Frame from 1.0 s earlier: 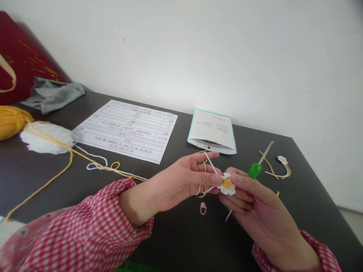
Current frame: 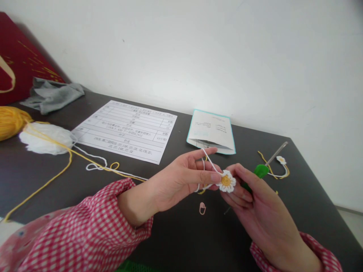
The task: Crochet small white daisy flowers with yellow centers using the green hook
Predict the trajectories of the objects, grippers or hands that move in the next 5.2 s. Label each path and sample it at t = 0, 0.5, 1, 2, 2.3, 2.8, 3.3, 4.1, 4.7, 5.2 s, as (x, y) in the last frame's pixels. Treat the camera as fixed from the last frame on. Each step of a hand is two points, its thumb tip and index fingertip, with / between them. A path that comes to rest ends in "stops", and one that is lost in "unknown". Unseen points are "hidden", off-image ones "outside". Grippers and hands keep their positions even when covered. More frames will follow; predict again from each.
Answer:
white crochet daisy with yellow center: (226, 181) (224, 177) (224, 184) (226, 190) (226, 192) (221, 181) (220, 180) stops
green-handled crochet hook: (255, 177) (261, 184) (253, 179) (250, 179) (250, 180) (252, 180) (254, 182) stops
white working yarn strand: (208, 158) (204, 151) (201, 150) (188, 144) (186, 143) (197, 150) stops
left hand: (228, 177)/(221, 151) (232, 175)/(212, 137) (218, 158)/(208, 136) (206, 147)/(188, 128) (201, 145)/(183, 126) (225, 169)/(202, 135) (229, 175)/(206, 138) (223, 173)/(208, 138) stops
right hand: (234, 164)/(233, 184) (227, 174)/(224, 174) (224, 180)/(226, 188) (224, 184)/(225, 189) (224, 186)/(225, 189) (221, 176)/(221, 184) (223, 174)/(220, 182) stops

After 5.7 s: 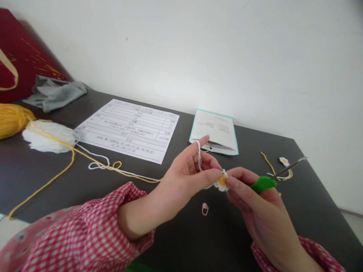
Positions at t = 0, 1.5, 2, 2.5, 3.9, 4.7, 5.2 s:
left hand: (230, 170)/(212, 138) (226, 168)/(210, 137) (228, 171)/(211, 139) (236, 179)/(213, 140) (235, 183)/(217, 143) (235, 181)/(217, 144) (226, 170)/(212, 141)
right hand: (226, 174)/(221, 184) (227, 178)/(223, 188) (227, 175)/(223, 186) (230, 176)/(227, 184) (228, 176)/(225, 187) (234, 170)/(227, 187) (224, 176)/(221, 181)

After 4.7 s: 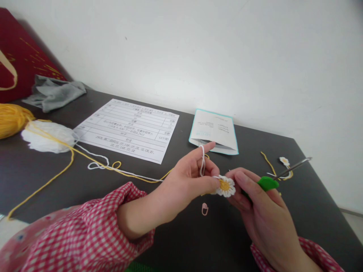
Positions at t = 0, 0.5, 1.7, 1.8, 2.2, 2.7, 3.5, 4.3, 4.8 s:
white crochet daisy with yellow center: (225, 186) (223, 174) (217, 168) (217, 168) (222, 172) (222, 171) (231, 188) (223, 184) (222, 186)
green-handled crochet hook: (262, 186) (257, 188) (256, 176) (256, 176) (251, 178) (248, 183) (266, 187) (320, 196) (318, 209)
white working yarn strand: (204, 155) (198, 151) (194, 149) (193, 149) (195, 151) (197, 152) (204, 156) (199, 155) (201, 157)
left hand: (235, 181)/(217, 143) (226, 170)/(212, 140) (222, 165)/(205, 137) (222, 165)/(204, 137) (226, 168)/(207, 139) (230, 171)/(210, 136) (234, 187)/(213, 136) (236, 174)/(210, 136) (236, 171)/(215, 141)
right hand: (234, 170)/(227, 187) (224, 176)/(221, 181) (243, 161)/(232, 180) (240, 164)/(229, 178) (230, 172)/(226, 176) (224, 173)/(215, 180) (235, 175)/(230, 178) (362, 175)/(284, 189) (311, 182)/(272, 189)

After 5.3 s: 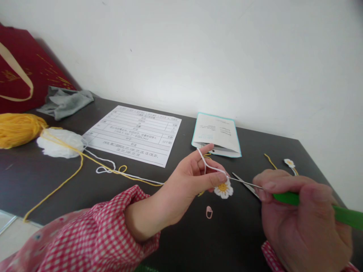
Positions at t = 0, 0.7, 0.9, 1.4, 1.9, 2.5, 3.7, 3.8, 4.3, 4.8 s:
white crochet daisy with yellow center: (223, 188) (222, 189) (222, 189) (225, 189) (221, 187) (229, 190) (230, 186) (229, 186) (222, 185) (220, 182)
green-handled crochet hook: (315, 207) (315, 213) (314, 215) (294, 184) (315, 225) (273, 178) (273, 187) (273, 187) (286, 200) (297, 194)
white working yarn strand: (204, 160) (204, 159) (205, 157) (210, 159) (208, 159) (208, 158) (203, 159) (203, 159) (199, 157) (197, 156)
right hand: (316, 184)/(277, 194) (303, 187)/(269, 196) (299, 188)/(265, 198) (288, 160)/(268, 185) (301, 195)/(268, 203) (269, 157)/(258, 178) (267, 172)/(249, 182) (266, 173)/(249, 182) (276, 184)/(254, 187) (293, 173)/(266, 184)

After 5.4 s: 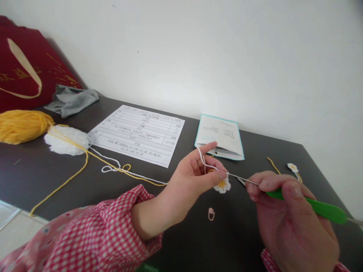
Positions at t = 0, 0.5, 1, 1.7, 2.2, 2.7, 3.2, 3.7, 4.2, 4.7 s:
white crochet daisy with yellow center: (222, 184) (231, 190) (241, 192) (269, 197) (241, 200) (239, 206) (244, 199) (233, 195) (237, 195) (238, 191)
green-handled crochet hook: (305, 203) (289, 211) (300, 214) (336, 209) (297, 210) (292, 210) (306, 217) (290, 227) (267, 235) (289, 224)
white working yarn strand: (202, 159) (206, 160) (210, 154) (208, 191) (205, 189) (213, 185) (232, 175) (220, 162) stops
left hand: (239, 171)/(219, 144) (245, 185)/(222, 146) (223, 153)/(220, 147) (175, 147)/(187, 128) (235, 195)/(244, 140) (219, 177)/(223, 130) (228, 167)/(237, 183) (254, 205)/(230, 150) (253, 199)/(232, 160) (246, 186)/(233, 158)
right hand: (292, 181)/(267, 191) (245, 188)/(249, 191) (245, 190)/(271, 199) (277, 192)/(297, 199) (244, 194)/(264, 202) (241, 199)/(262, 206) (246, 193)/(270, 205) (237, 196)/(254, 206) (235, 204)/(235, 206) (241, 193)/(259, 203)

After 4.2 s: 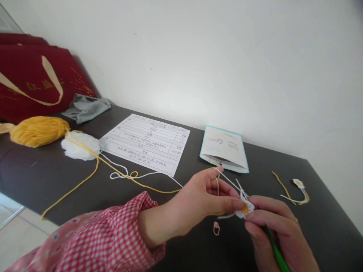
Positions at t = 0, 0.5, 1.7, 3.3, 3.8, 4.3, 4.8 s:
white crochet daisy with yellow center: (244, 209) (246, 206) (253, 216) (240, 228) stops
green-handled crochet hook: (276, 253) (298, 243) (302, 233) outside (332, 268) (334, 264) (332, 256)
white working yarn strand: (225, 177) (224, 175) (229, 178) (230, 196) stops
left hand: (262, 215)/(238, 173) (255, 202)/(239, 172) (266, 240)/(236, 169) (251, 234)/(235, 188) (254, 230)/(236, 190) (248, 227)/(242, 194) (249, 228)/(244, 193)
right hand: (242, 219)/(243, 221) (249, 207)/(267, 219) (306, 207)/(278, 221) (295, 235)/(288, 262) (298, 223)/(288, 256) (289, 219)/(289, 257) (310, 211)/(296, 251)

